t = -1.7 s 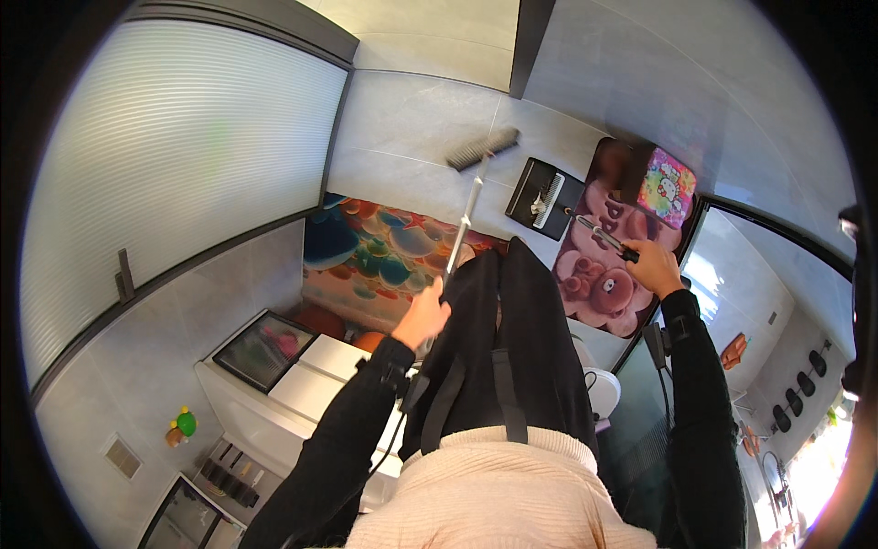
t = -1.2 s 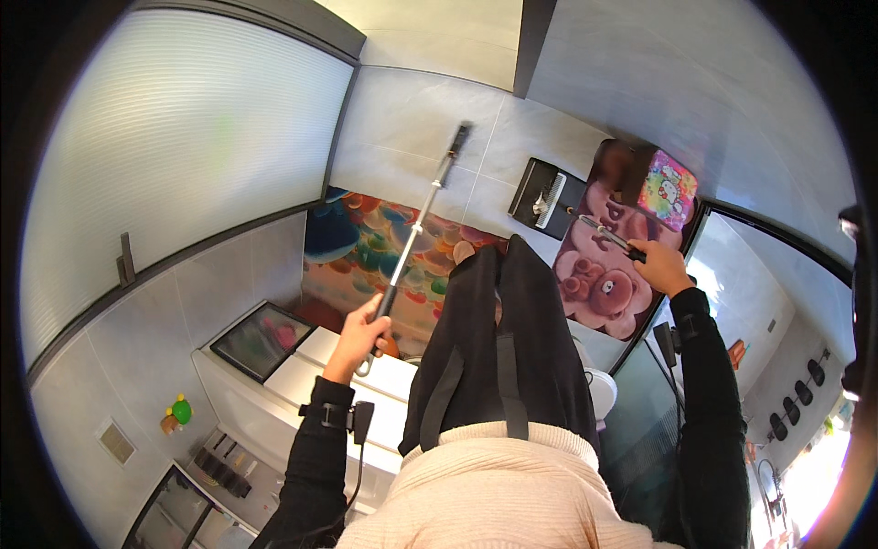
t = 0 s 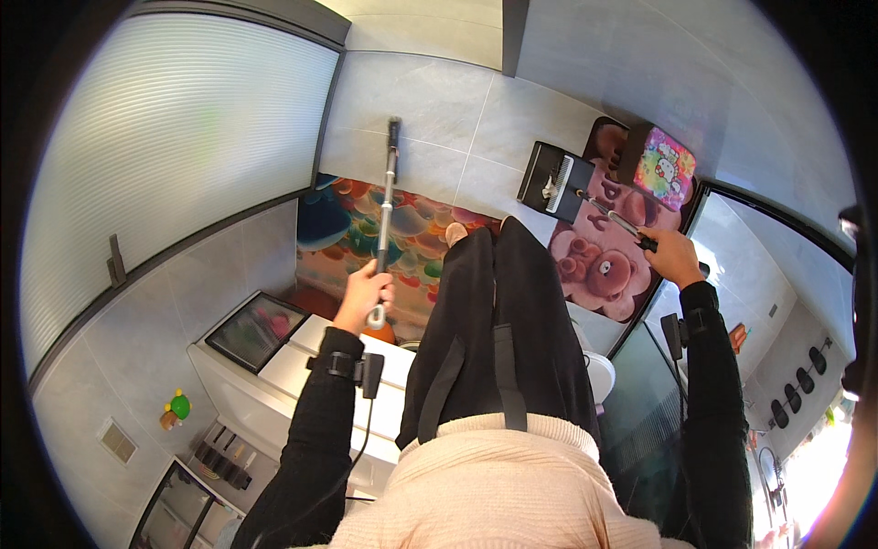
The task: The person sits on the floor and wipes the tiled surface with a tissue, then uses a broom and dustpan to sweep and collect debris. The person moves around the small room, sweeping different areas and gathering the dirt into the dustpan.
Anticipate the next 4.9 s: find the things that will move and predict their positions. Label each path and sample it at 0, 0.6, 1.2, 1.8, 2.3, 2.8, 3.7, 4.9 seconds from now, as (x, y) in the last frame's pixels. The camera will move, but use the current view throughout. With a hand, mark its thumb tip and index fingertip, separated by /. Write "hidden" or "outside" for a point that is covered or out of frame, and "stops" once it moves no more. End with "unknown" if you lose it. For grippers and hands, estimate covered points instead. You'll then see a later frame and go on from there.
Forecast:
broom with metal handle: (388, 203) (448, 227) (399, 157) (423, 161) (424, 159) (424, 159) (425, 159) hidden
left hand: (394, 277)/(390, 271) (404, 340)/(405, 308) (424, 239)/(406, 225) (474, 232)/(477, 232) (480, 228)/(485, 230) stops
right hand: (648, 251)/(643, 233) (650, 250)/(645, 228) (515, 222)/(517, 224) (488, 167)/(492, 169) stops

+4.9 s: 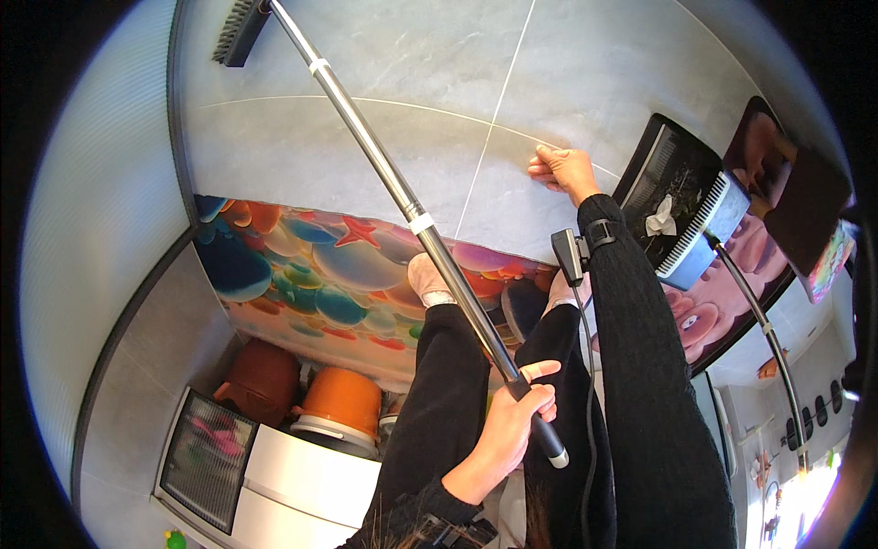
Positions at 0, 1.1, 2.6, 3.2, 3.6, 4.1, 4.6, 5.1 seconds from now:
broom with metal handle: hidden (378, 156) (379, 154) (381, 154) (379, 157) (378, 155) (368, 131) (370, 130)
right hand: (537, 147)/(534, 163) (535, 149)/(533, 163) (537, 143)/(536, 164) (537, 146)/(539, 166) (559, 135)/(546, 161) (558, 137)/(546, 161) (557, 147)/(542, 161) (589, 199)/(588, 206)

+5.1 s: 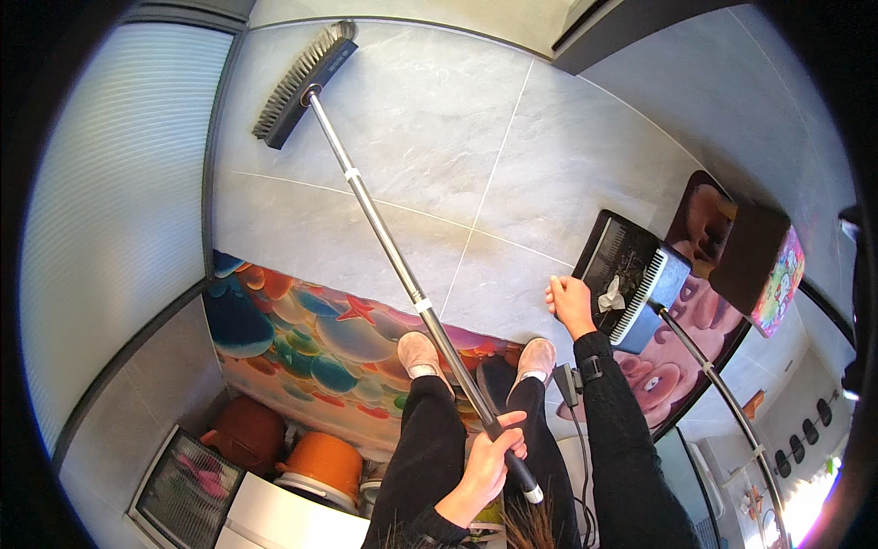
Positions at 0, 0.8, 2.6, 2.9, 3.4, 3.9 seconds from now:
broom with metal handle: (381, 231) (349, 244) (625, 384) (625, 409) (690, 391) (586, 399)
black long-handled dustpan: (631, 285) (631, 285) (700, 370) (698, 376) (689, 395) (685, 393)
left hand: (520, 431)/(524, 417) (448, 441)/(399, 405) outside/(458, 535) outside/(470, 528) (554, 531)/(584, 465) outside
right hand: (549, 287)/(548, 293) (557, 395)/(551, 392) outside outside outside outside

